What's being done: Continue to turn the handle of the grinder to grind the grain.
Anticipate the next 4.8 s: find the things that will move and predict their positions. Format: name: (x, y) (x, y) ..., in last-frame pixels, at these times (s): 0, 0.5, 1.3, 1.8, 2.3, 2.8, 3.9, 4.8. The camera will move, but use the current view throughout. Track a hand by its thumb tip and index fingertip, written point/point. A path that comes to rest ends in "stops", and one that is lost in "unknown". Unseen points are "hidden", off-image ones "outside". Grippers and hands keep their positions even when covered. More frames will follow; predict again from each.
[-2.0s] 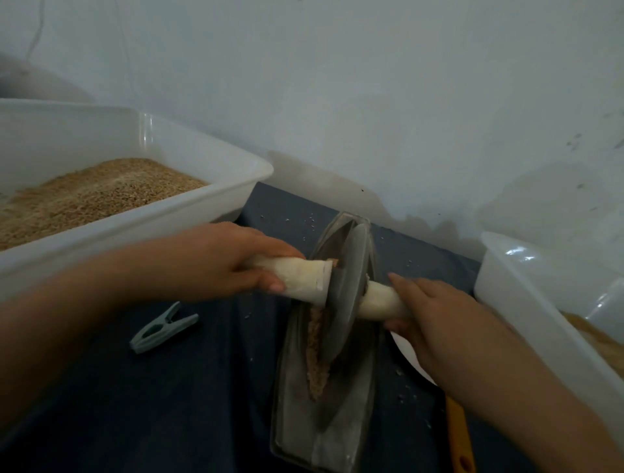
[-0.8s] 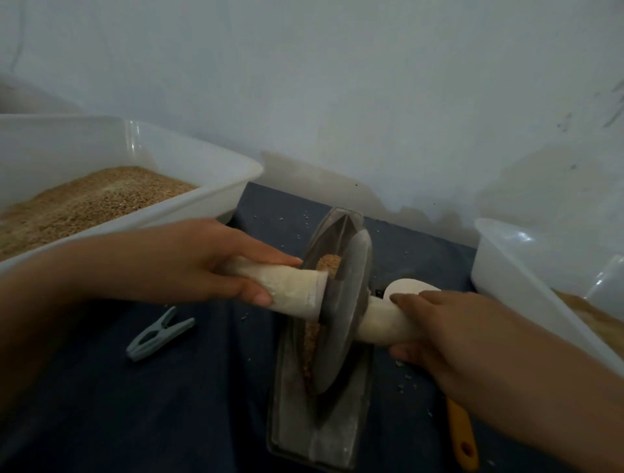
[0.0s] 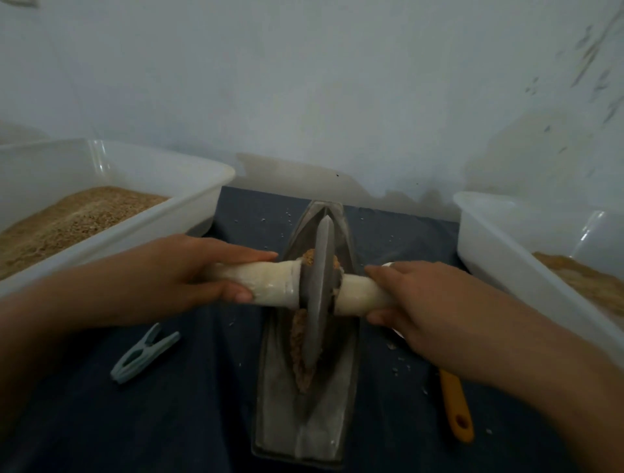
metal grinding wheel with white handles: (320, 290) (318, 293) (314, 305) (323, 276) (320, 262) (316, 297) (320, 272) (316, 307)
left hand: (260, 293)/(289, 249) (248, 302)/(283, 252) (231, 314)/(280, 256) (256, 289)/(287, 240) (263, 278)/(284, 225) (254, 300)/(286, 257) (257, 287)/(286, 234) (238, 306)/(283, 254)
right hand: (350, 301)/(342, 261) (347, 306)/(341, 268) (345, 320)/(334, 271) (346, 287)/(340, 244) (355, 270)/(350, 216) (342, 309)/(335, 266) (346, 282)/(339, 230) (348, 324)/(345, 293)

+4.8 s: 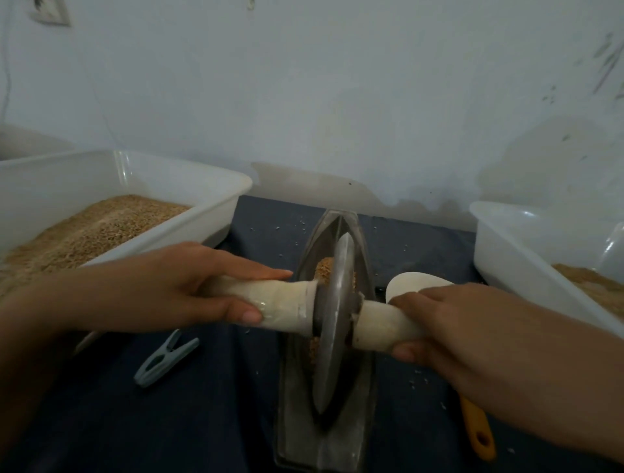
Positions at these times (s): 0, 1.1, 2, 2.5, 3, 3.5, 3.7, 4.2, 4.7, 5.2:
metal grinding wheel with white handles: (335, 318) (343, 272) (337, 293) (341, 273) (335, 301) (329, 312) (330, 307) (331, 311) (339, 277) (333, 287)
left hand: (260, 316)/(303, 264) (282, 284)/(296, 237) (274, 301)/(303, 251) (284, 284)/(300, 234) (277, 300)/(305, 260) (263, 310)/(299, 270) (267, 300)/(302, 266) (266, 309)/(300, 266) (281, 290)/(303, 239) (283, 300)/(303, 246)
right hand: (367, 335)/(363, 303) (371, 283)/(370, 237) (360, 304)/(357, 271) (367, 280)/(363, 238) (362, 310)/(359, 279) (357, 326)/(353, 286) (357, 317)/(351, 278) (358, 323)/(354, 287) (364, 285)/(358, 244) (361, 291)/(354, 257)

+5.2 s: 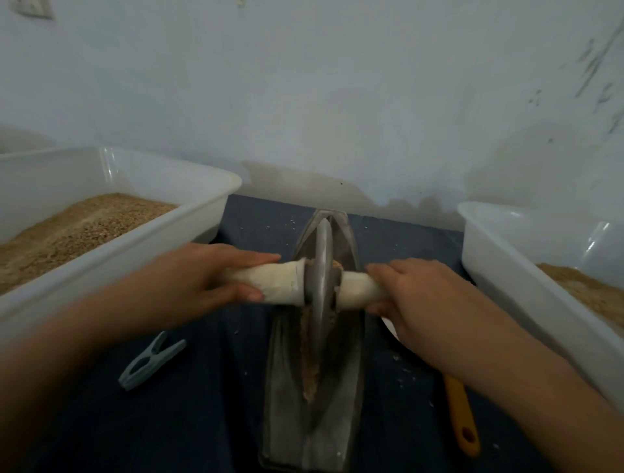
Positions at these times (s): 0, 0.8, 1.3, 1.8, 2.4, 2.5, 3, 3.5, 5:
metal grinding wheel with white handles: (322, 287) (328, 268) (319, 313) (324, 299) (332, 265) (327, 281) (331, 265) (321, 310) (322, 291)
left hand: (272, 300)/(293, 245) (273, 281)/(288, 230) (248, 314)/(289, 266) (259, 304)/(289, 262) (275, 272)/(292, 224) (271, 288)/(293, 241) (275, 277)/(290, 230) (258, 315)/(290, 270) (267, 300)/(284, 277)
right hand: (350, 291)/(344, 257) (357, 274)/(352, 230) (349, 326)/(338, 280) (349, 309)/(342, 271) (359, 272)/(355, 230) (351, 288)/(344, 250) (361, 266)/(355, 229) (355, 322)/(347, 288) (355, 295)/(349, 267)

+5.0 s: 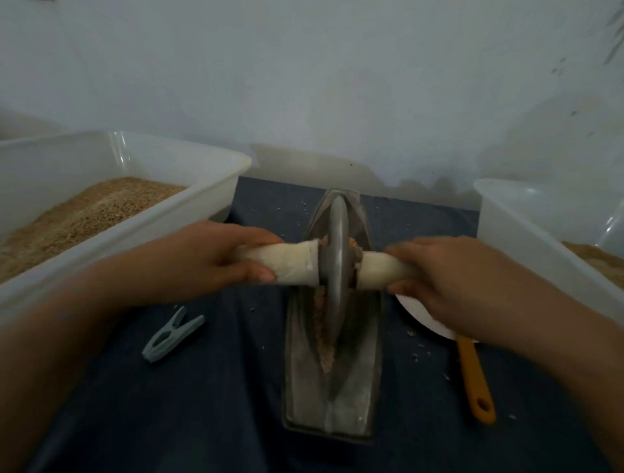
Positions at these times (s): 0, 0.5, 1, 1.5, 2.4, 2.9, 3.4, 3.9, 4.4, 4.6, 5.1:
metal grinding wheel with white handles: (337, 266) (338, 282) (343, 244) (335, 260) (342, 242) (333, 280) (335, 275) (344, 242) (338, 265) (342, 244) (338, 266)
left hand: (283, 275)/(299, 253) (275, 286)/(305, 252) (287, 251)/(303, 213) (278, 270)/(303, 241) (293, 256)/(291, 225) (263, 292)/(296, 254) (274, 282)/(304, 242) (280, 256)/(297, 211) (279, 276)/(303, 232) (280, 257)/(296, 214) (279, 283)/(305, 238)
right hand: (371, 270)/(363, 243) (378, 294)/(374, 267) (375, 253)/(370, 217) (370, 265)/(364, 235) (375, 250)/(372, 207) (376, 290)/(366, 262) (375, 288)/(368, 259) (377, 247)/(373, 204) (377, 277)/(369, 249) (378, 254)/(375, 214) (378, 279)/(368, 257)

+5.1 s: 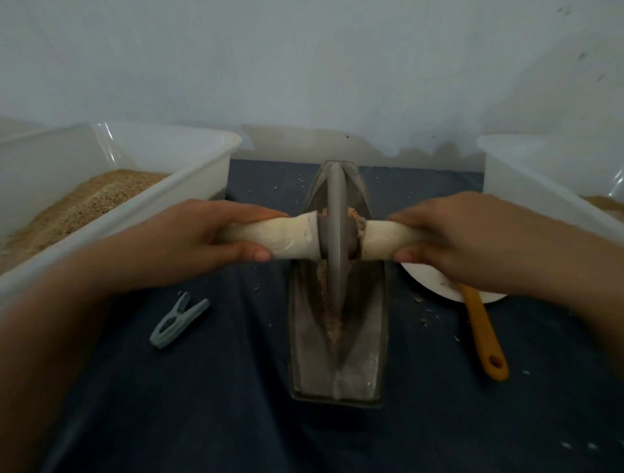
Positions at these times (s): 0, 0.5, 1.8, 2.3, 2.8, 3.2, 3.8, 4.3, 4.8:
metal grinding wheel with white handles: (337, 237) (333, 253) (336, 237) (337, 214) (333, 249) (338, 224) (339, 214) (335, 233) (329, 260)
left hand: (277, 259)/(300, 211) (268, 273)/(297, 223) (277, 253)/(299, 204) (278, 230)/(291, 181) (273, 268)/(300, 217) (280, 241)/(299, 189) (281, 232)/(293, 178) (284, 248)/(300, 198) (252, 276)/(293, 228)
right hand: (380, 247)/(368, 226) (382, 270)/(370, 243) (375, 249)/(365, 221) (378, 219)/(371, 179) (378, 256)/(366, 231) (374, 234)/(365, 202) (376, 221)/(367, 177) (373, 236)/(361, 211) (378, 274)/(371, 248)

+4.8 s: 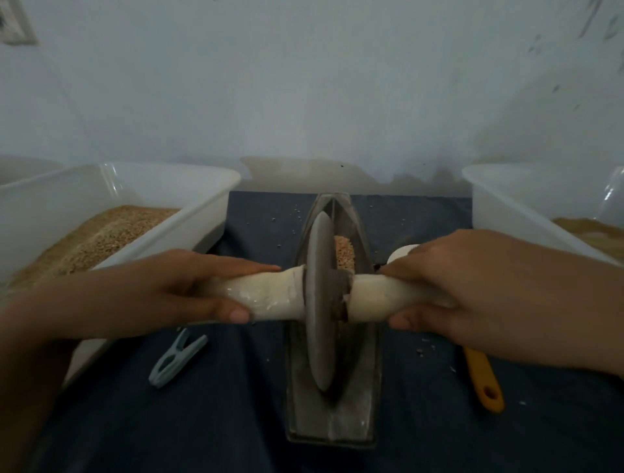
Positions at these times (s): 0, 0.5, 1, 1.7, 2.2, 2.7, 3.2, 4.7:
metal grinding wheel with white handles: (323, 296) (332, 256) (326, 254) (332, 253) (331, 295) (330, 277) (331, 248) (332, 255)
left hand: (249, 316)/(288, 265) (278, 272)/(293, 223) (274, 273)/(288, 228) (278, 269)/(290, 225) (252, 309)/(293, 261) (271, 291)/(294, 250) (276, 264)/(290, 221) (276, 274)/(292, 228)
right hand: (370, 310)/(363, 283) (365, 265)/(354, 227) (362, 255)/(348, 211) (362, 253)/(349, 218) (370, 304)/(353, 271) (363, 283)/(347, 254) (364, 248)/(352, 207) (362, 258)/(347, 219)

